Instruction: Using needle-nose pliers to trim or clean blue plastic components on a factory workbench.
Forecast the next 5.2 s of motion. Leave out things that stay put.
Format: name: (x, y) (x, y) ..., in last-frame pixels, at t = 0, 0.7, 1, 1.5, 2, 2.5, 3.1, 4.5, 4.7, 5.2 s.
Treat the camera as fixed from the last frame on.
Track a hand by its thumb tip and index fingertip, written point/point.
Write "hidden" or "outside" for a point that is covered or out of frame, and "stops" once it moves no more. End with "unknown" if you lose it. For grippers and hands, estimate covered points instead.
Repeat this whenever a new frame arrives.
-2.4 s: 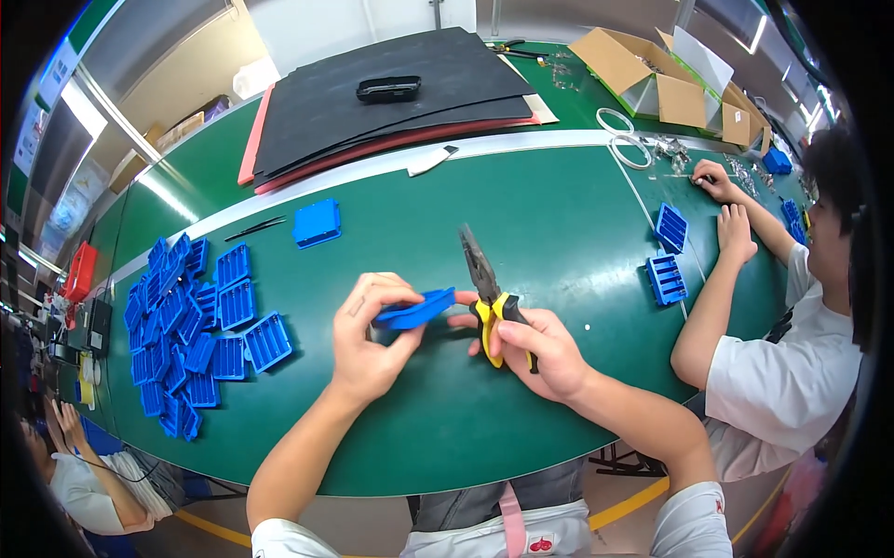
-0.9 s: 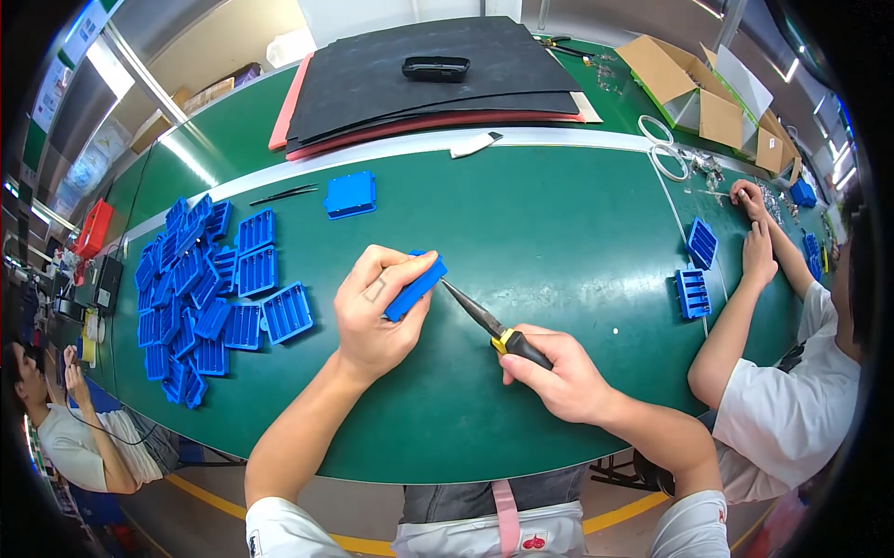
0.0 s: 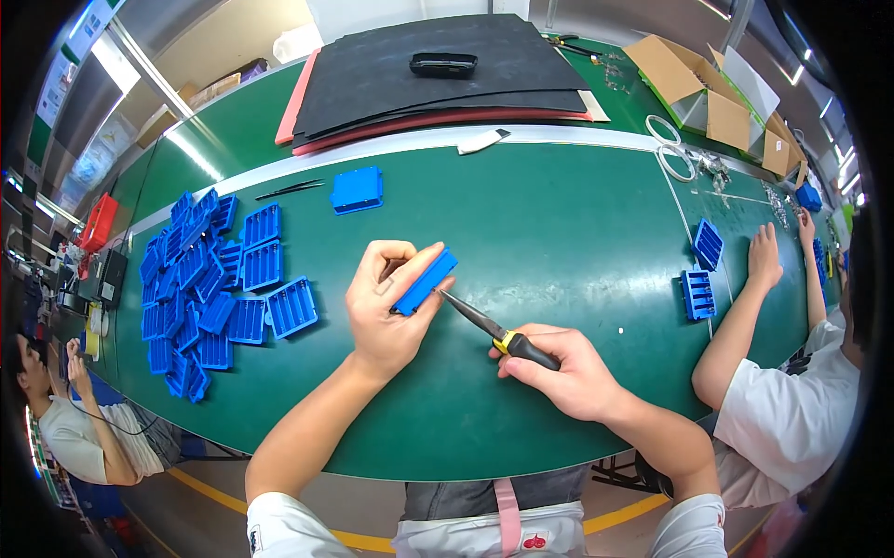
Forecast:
yellow and black needle-nose pliers: (504, 340) (512, 378) (524, 364) (513, 368) (515, 369) (522, 360) (501, 375) (514, 373) (528, 356) (549, 319)
blue plastic battery holder: (425, 282) (311, 218) (411, 282) (440, 305) (445, 306) (448, 279) (440, 296) (454, 291) (444, 292) (401, 264)
left hand: (446, 285)/(440, 248) (349, 228)/(334, 200) (431, 278)/(431, 246) (455, 302)/(459, 266) (457, 303)/(466, 269) (440, 300)/(468, 270) (463, 297)/(454, 254) (448, 301)/(476, 277) (448, 305)/(468, 279) (415, 290)/(431, 275)
right hand: (510, 366)/(503, 364) (514, 396)/(518, 397) (528, 393)/(519, 387) (517, 395)/(509, 395) (522, 393)/(521, 403) (529, 383)/(528, 400) (510, 397)/(499, 405) (520, 381)/(522, 409) (539, 365)/(532, 393) (562, 332)/(552, 364)

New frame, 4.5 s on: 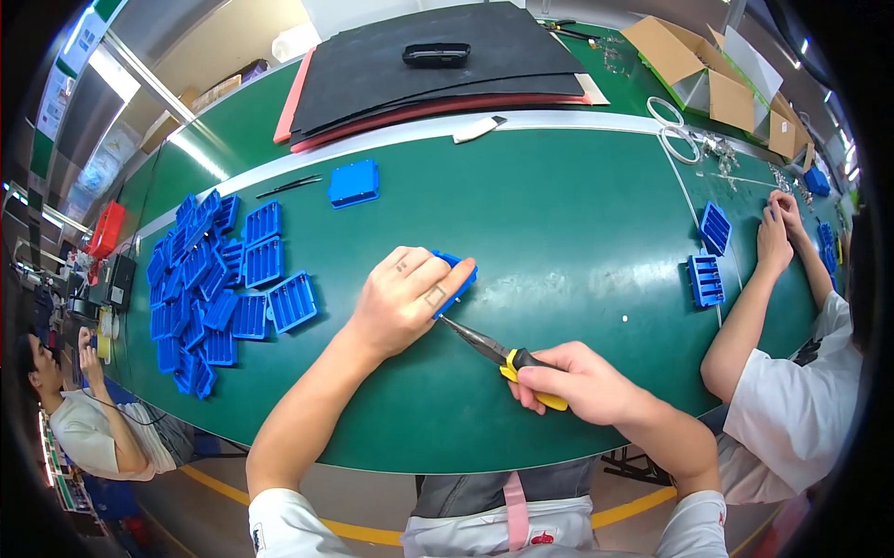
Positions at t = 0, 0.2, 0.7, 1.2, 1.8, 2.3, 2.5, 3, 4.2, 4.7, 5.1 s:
yellow and black needle-nose pliers: (513, 363) (526, 344) (547, 307) (537, 321) (522, 346) (518, 354) (517, 355) (516, 355) (503, 368) (506, 370) (526, 357)
blue plastic battery holder: (451, 280) (440, 281) (395, 254) (404, 270) (418, 292) (415, 300) (418, 300) (426, 301) (433, 295) (437, 293) (420, 280)
left hand: (446, 291)/(472, 265) (445, 295)/(463, 268) (410, 280)/(425, 264) (423, 283)/(401, 277) (442, 298)/(440, 264) (434, 298)/(436, 260) (438, 302)/(441, 262) (441, 304)/(447, 266) (448, 294)/(446, 259) (442, 291)/(445, 259) (424, 288)/(439, 265)
right hand: (519, 371)/(522, 400) (537, 353)/(531, 383) (561, 319)/(551, 353) (539, 344)/(528, 355) (527, 370)/(525, 382) (526, 376)/(516, 389) (524, 376)/(516, 390) (524, 374)/(517, 391) (509, 392)/(499, 391) (512, 392)/(513, 404) (533, 382)/(528, 373)

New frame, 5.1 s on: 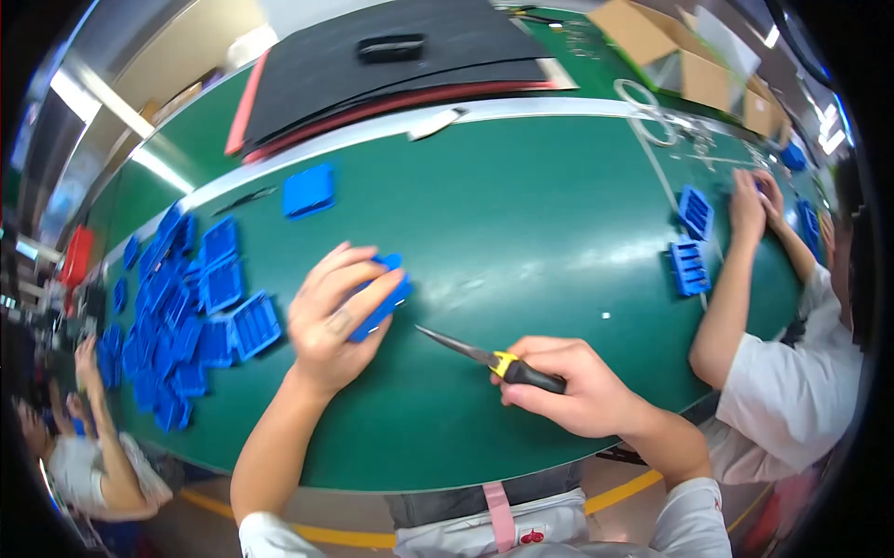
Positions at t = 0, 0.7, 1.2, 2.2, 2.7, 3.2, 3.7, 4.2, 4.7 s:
yellow and black needle-nose pliers: (501, 365) (504, 299) (519, 296) (519, 292) (532, 295) stops
blue plastic battery holder: (379, 296) (385, 306) (394, 303) (407, 328) (491, 534) (494, 485) (493, 491) stops
left hand: (385, 303)/(397, 279) (380, 318)/(392, 303) (387, 319)/(398, 307) (397, 351)/(391, 331) outside/(468, 540) (480, 496)/(464, 479) (467, 514)/(465, 468) (469, 509)/(474, 474) (473, 510)/(477, 474)
right hand: (511, 393)/(505, 383) (506, 336)/(520, 312) (502, 355)/(515, 332) (499, 347)/(510, 336) (494, 534)/(481, 514) (494, 498)/(498, 469) (502, 502)/(493, 479) (495, 504)/(490, 472) unknown

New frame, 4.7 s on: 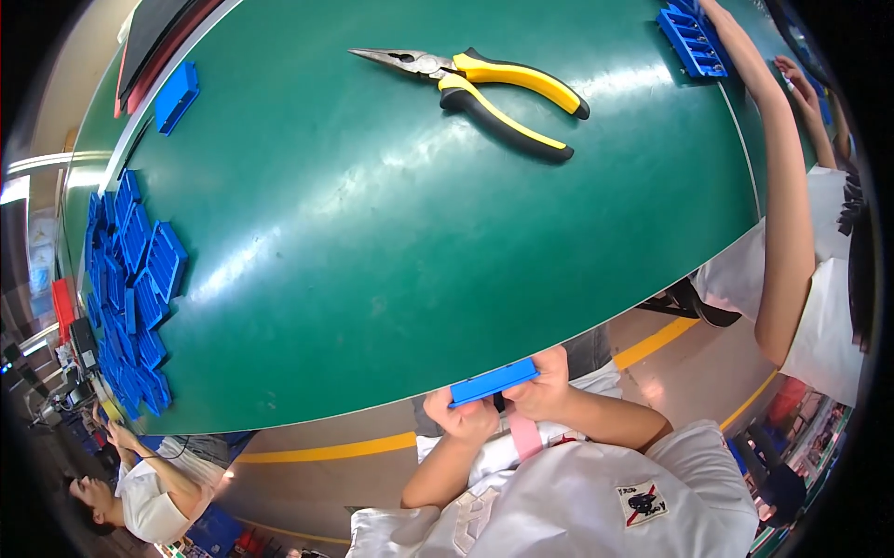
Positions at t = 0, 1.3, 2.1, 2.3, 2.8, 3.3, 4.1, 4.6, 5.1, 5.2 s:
blue plastic battery holder: (493, 382) (495, 379) (493, 383) (494, 381) (501, 395) (515, 433) (512, 434) (514, 449) (505, 441) (499, 433)
left hand: (468, 412)/(472, 356) (468, 413)/(483, 359) (471, 420)/(463, 346) (468, 409)/(477, 351) (471, 429)/(469, 376) (463, 453)/(492, 413) (469, 464)/(490, 432) (470, 463)/(484, 423) (460, 464)/(470, 418) (466, 468)/(462, 415)

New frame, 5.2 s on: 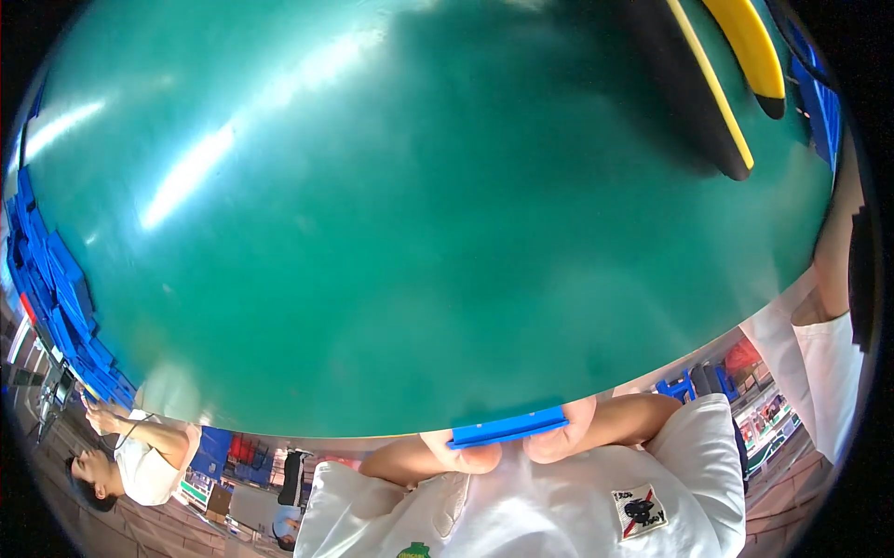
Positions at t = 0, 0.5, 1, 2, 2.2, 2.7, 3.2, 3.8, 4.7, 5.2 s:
blue plastic battery holder: (508, 428) (515, 427) (515, 400) (499, 356) (506, 368) (510, 372) (509, 370) (509, 381) (518, 412) (513, 400)
left hand: (469, 460)/(464, 400) (466, 468)/(469, 412) (482, 422)/(490, 376) (508, 349)/(443, 301) (503, 405)/(431, 314) (493, 414)/(466, 315) (480, 410)/(462, 320) (455, 416)/(469, 329) (463, 443)/(493, 376) (443, 434)/(475, 353)
right hand: (520, 441)/(508, 393) (534, 425)/(521, 389) (530, 402)/(516, 382) (507, 413)/(493, 337) (504, 405)/(494, 332) (503, 400)/(498, 339) (512, 401)/(500, 351) (520, 411)/(500, 357) (516, 416)/(504, 385) (513, 407)/(499, 382)

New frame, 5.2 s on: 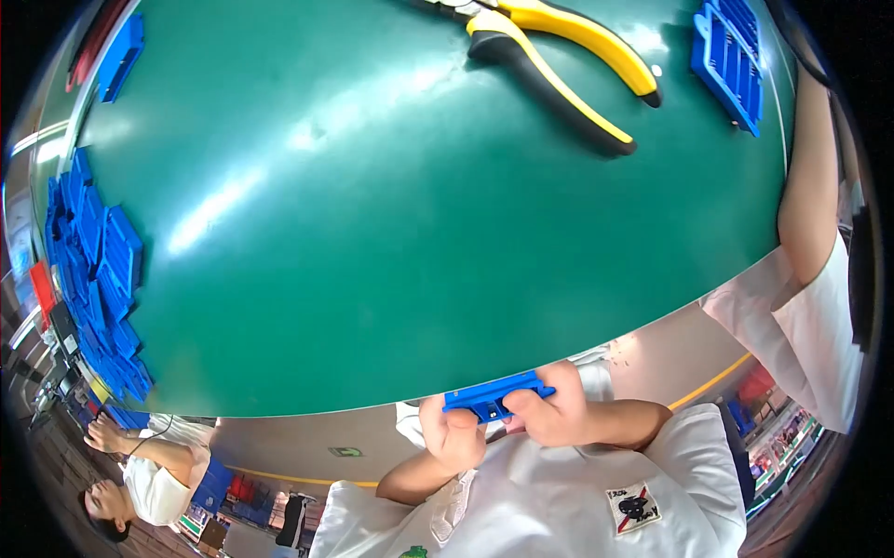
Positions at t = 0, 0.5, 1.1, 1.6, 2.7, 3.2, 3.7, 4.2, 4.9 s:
yellow and black needle-nose pliers: (493, 14) (493, 14) (493, 14) (504, 14) (194, 102) (298, 62) (351, 199) (358, 208) (361, 207)
blue plastic battery holder: (497, 396) (517, 398) (165, 404) (63, 318) hidden hidden hidden hidden hidden
blue plastic battery holder: (728, 74) (728, 74) (728, 74) (728, 74) hidden (87, 260) (90, 289) (99, 297) (105, 296)
left hand: (434, 423)/(464, 359) (476, 399)/(476, 385) (147, 406)/(148, 396) (65, 312)/(62, 319) unknown
right hand: (497, 402)/(485, 381) (507, 384)/(498, 384) (574, 345)/(577, 350) (503, 85)/(542, 33) (284, 89)/(270, 38) (237, 136)/(281, 144) (292, 302)/(293, 290) (300, 304)/(299, 286) (309, 295)/(320, 296)

